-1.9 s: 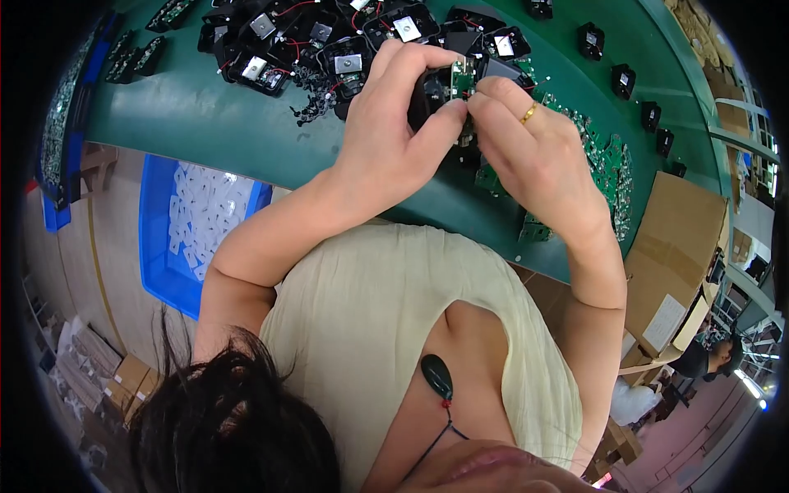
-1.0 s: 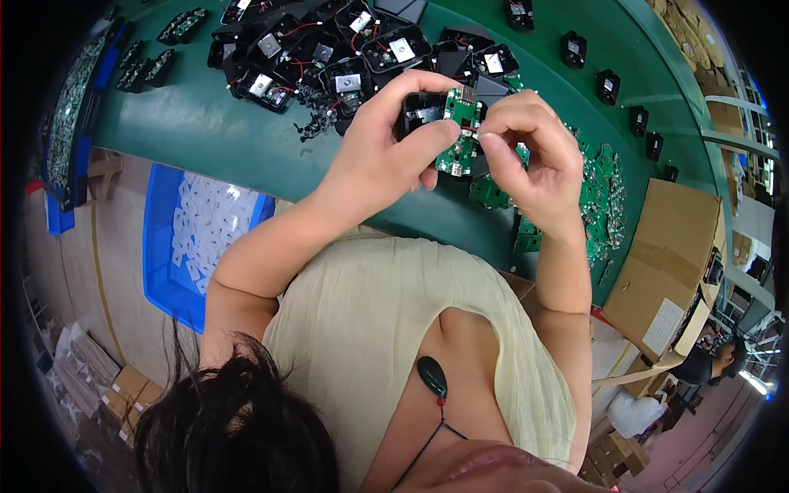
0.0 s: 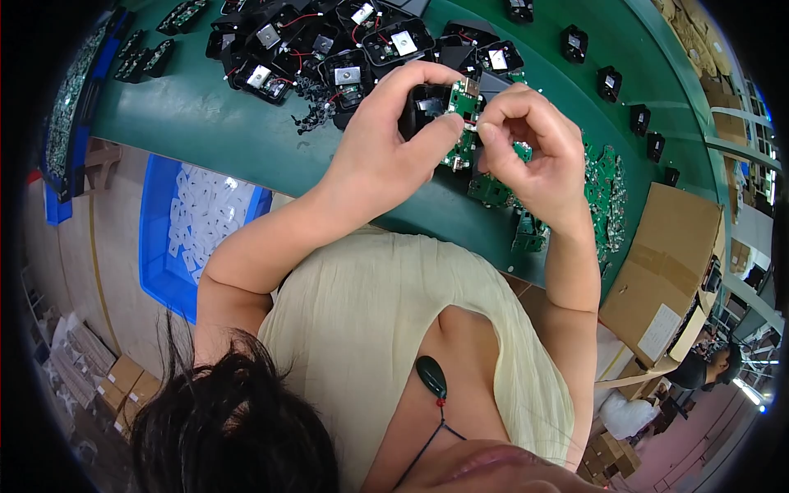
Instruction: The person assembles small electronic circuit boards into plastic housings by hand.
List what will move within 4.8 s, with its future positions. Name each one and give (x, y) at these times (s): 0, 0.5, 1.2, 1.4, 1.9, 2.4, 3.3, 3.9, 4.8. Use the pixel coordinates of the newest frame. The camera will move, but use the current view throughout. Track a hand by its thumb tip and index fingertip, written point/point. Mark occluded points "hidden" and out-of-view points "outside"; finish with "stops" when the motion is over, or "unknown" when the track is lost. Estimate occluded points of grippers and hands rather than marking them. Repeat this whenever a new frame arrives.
black plastic housing: (428, 108) (426, 106) (442, 104) (435, 109) (444, 80) (418, 101) (424, 90) (427, 92) (462, 72)
green circuit board: (462, 123) (463, 119) (474, 110) (467, 113) (471, 85) (453, 97) (460, 81) (462, 77) (489, 81)
left hand: (457, 124)/(458, 93) (453, 121)/(453, 87) (463, 109)/(473, 65) (454, 119)/(480, 78) (458, 115)/(475, 103) (454, 97)/(446, 89) (447, 106)/(448, 52) (451, 102)/(453, 45) (471, 100)/(471, 34)
right hand: (480, 131)/(491, 123) (479, 127)/(490, 119) (487, 123)/(495, 116) (497, 111)/(489, 108) (493, 105)/(481, 108) (465, 104)/(477, 95) (485, 95)/(488, 81) (482, 98)/(488, 81) (461, 118)/(515, 62)

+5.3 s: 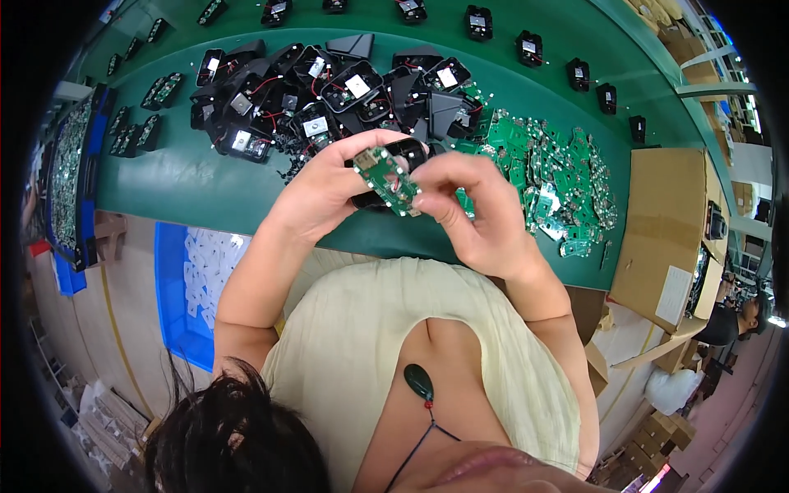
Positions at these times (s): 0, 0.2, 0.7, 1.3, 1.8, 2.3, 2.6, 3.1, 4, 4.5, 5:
black plastic housing: (397, 166) (398, 170) (378, 152) (399, 146) (394, 137) (410, 125) (301, 16) outside (209, 14) stops
green circuit board: (387, 180) (384, 186) (386, 177) (399, 150) (400, 135) (416, 128) (308, 5) outside (207, 12) stops
black plastic housing: (276, 11) (276, 11) (276, 11) (276, 11) (276, 11) (276, 11) (276, 11) (276, 11) (285, 5) (172, 122) (215, 149)
black plastic housing: (334, 4) (334, 4) (334, 4) (334, 4) (334, 4) (334, 4) (334, 4) (334, 4) outside (183, 95) (203, 108)
left hand: (394, 164)/(409, 134) (400, 165)/(411, 141) (392, 152)/(399, 123) (384, 151)/(397, 113) (366, 143)/(363, 109) (344, 101)/(337, 65) (311, 45)/(308, 9) outside/(229, 0) outside (180, 117)/(164, 95) (216, 143)/(183, 131)
right hand: (423, 194)/(424, 172) (418, 219)/(403, 198) (423, 182)/(410, 169) (425, 160)/(425, 145) (396, 164)/(413, 128) (372, 128)/(380, 78) (347, 54)/(341, 3) outside outside (201, 96)/(185, 74) (243, 91)/(202, 76)

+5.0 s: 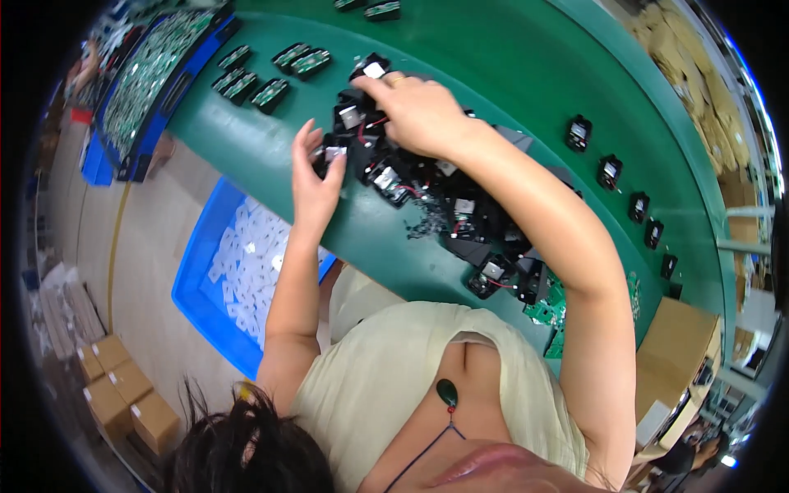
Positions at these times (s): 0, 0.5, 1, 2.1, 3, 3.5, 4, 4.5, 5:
black plastic housing: (330, 157) (310, 159) (334, 160) stops
black plastic housing: (578, 133) (575, 127) (571, 120) (499, 278) (466, 373) (479, 331) (480, 343) (484, 348) (509, 335)
green circuit board: hidden hidden hidden (562, 308) (502, 359) (494, 371) (493, 356) (508, 362) (529, 339)
left hand: (340, 154)/(309, 121) (324, 146)/(306, 117) (431, 221)/(445, 188) (498, 281)/(518, 259) (476, 370)/(489, 368) (491, 326)/(499, 318) (493, 340)/(505, 329) (507, 356)/(513, 343) (528, 340)/(544, 336)
right hand: (393, 120)/(359, 80) (543, 105)/(569, 86) (563, 127)/(573, 100) (556, 301)/(563, 305) (501, 372)/(522, 362) (498, 389)/(492, 384) (500, 375)/(492, 373) (516, 369)/(530, 365) (536, 347)/(546, 348)

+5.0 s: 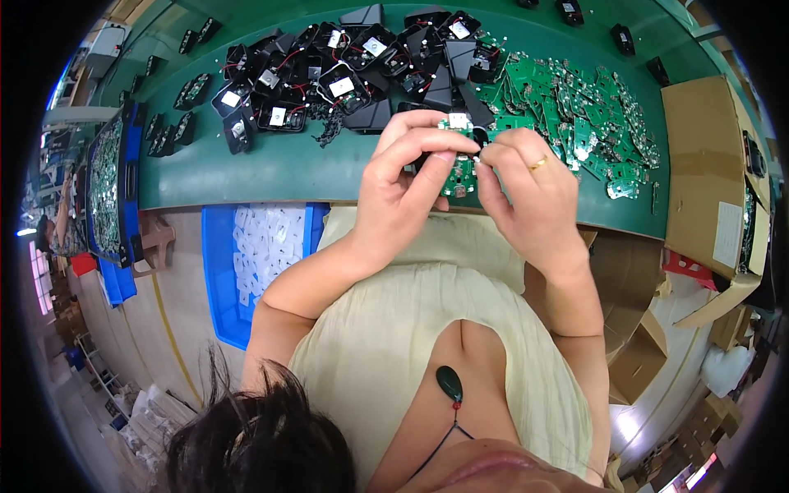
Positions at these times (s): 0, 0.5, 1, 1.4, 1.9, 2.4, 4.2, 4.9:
black plastic housing: (425, 160) (421, 138) (399, 123) (400, 116) (407, 120) (413, 125) (413, 116) (418, 98)
green circuit board: (460, 155) (450, 133) (427, 120) (427, 111) (432, 113) (439, 115) (436, 96) (443, 102)
left hand: (457, 155)/(472, 140) (447, 142)/(452, 129) (427, 122)/(430, 114) (424, 131)/(418, 80) (422, 137)/(422, 88) (431, 139)/(433, 93) (432, 121)/(436, 74) (431, 131)/(428, 66)
right hand: (487, 165)/(493, 156) (475, 163)/(473, 142) (443, 125)/(448, 114) (455, 116)/(457, 104) (455, 119)/(458, 107) (462, 131)/(458, 111) (451, 119)/(452, 99) (437, 136)/(467, 72)

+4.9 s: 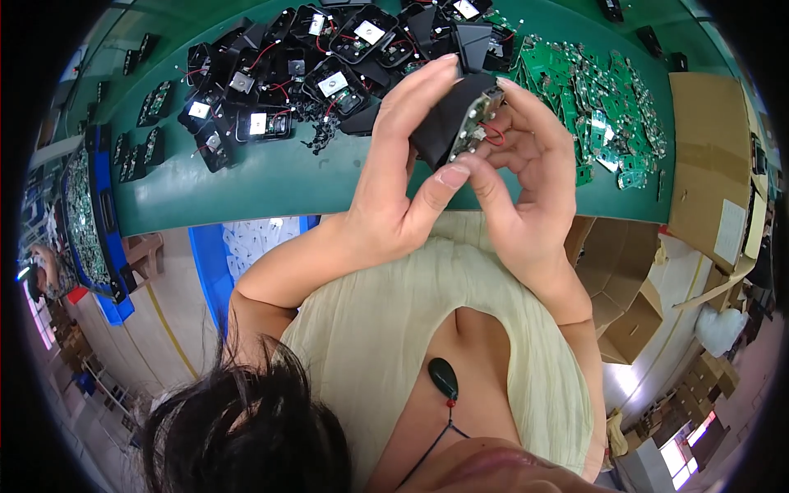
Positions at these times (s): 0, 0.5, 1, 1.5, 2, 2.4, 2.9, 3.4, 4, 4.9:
black plastic housing: (449, 121) (439, 136) (434, 117) (448, 119) (455, 142) (409, 88) (478, 91) outside outside outside
green circuit board: (476, 123) (427, 189) (422, 173) (456, 124) (457, 143) (416, 91) (496, 102) outside outside outside
black plastic housing: hidden hidden hidden hidden outside outside outside outside outside (420, 126)
left hand: (465, 163)/(461, 79) (438, 147)/(450, 103) (427, 126)/(428, 90) (419, 120)/(443, 84) (436, 150)/(442, 99) (398, 90)/(401, 56) (475, 92)/(475, 39) outside outside (421, 102)/(439, 88)
right hand: (464, 157)/(505, 85) (454, 203)/(454, 153) (448, 189)/(431, 180) (467, 131)/(475, 122) (472, 155)/(468, 142) (430, 130)/(452, 75) (492, 122)/(520, 67) (529, 24)/(522, 12) outside (571, 88)/(578, 87)

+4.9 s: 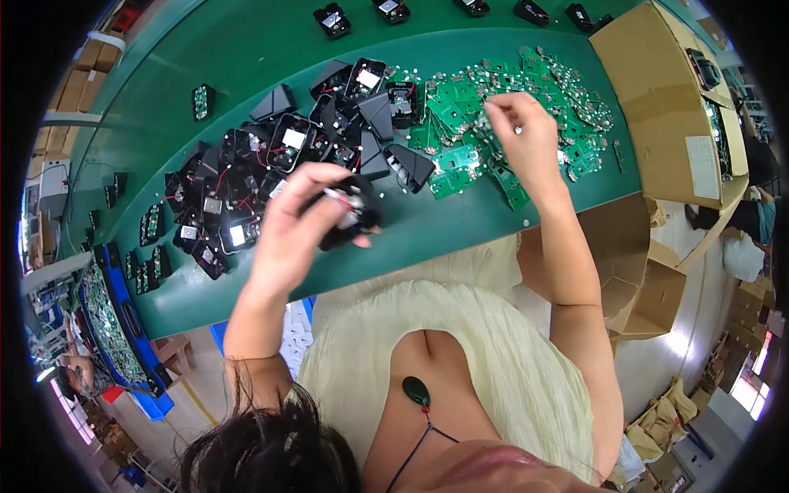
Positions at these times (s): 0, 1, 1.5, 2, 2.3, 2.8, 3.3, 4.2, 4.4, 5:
black plastic housing: (345, 212) (399, 183) (388, 186) (391, 204) (389, 198) (394, 198) (390, 192) stops
green circuit board: (493, 133) (450, 185) (430, 188) (424, 188) (416, 190) (420, 189) (416, 192) (408, 187) stops
left hand: (339, 193)/(351, 173) (398, 173)/(388, 163) (395, 178)/(386, 163) (412, 191)/(404, 167) (408, 186)/(407, 160) (417, 189)/(416, 178) (416, 195)/(406, 167) (407, 207)/(389, 151) (406, 204)/(387, 151) (404, 199)/(391, 147)
right hand: (486, 109)/(494, 105) (483, 187)/(486, 167) (460, 191)/(467, 181) (443, 183)/(450, 166) (439, 190)/(441, 178) (443, 184)/(440, 178) (431, 176)/(434, 167) (435, 191)/(429, 179) stops

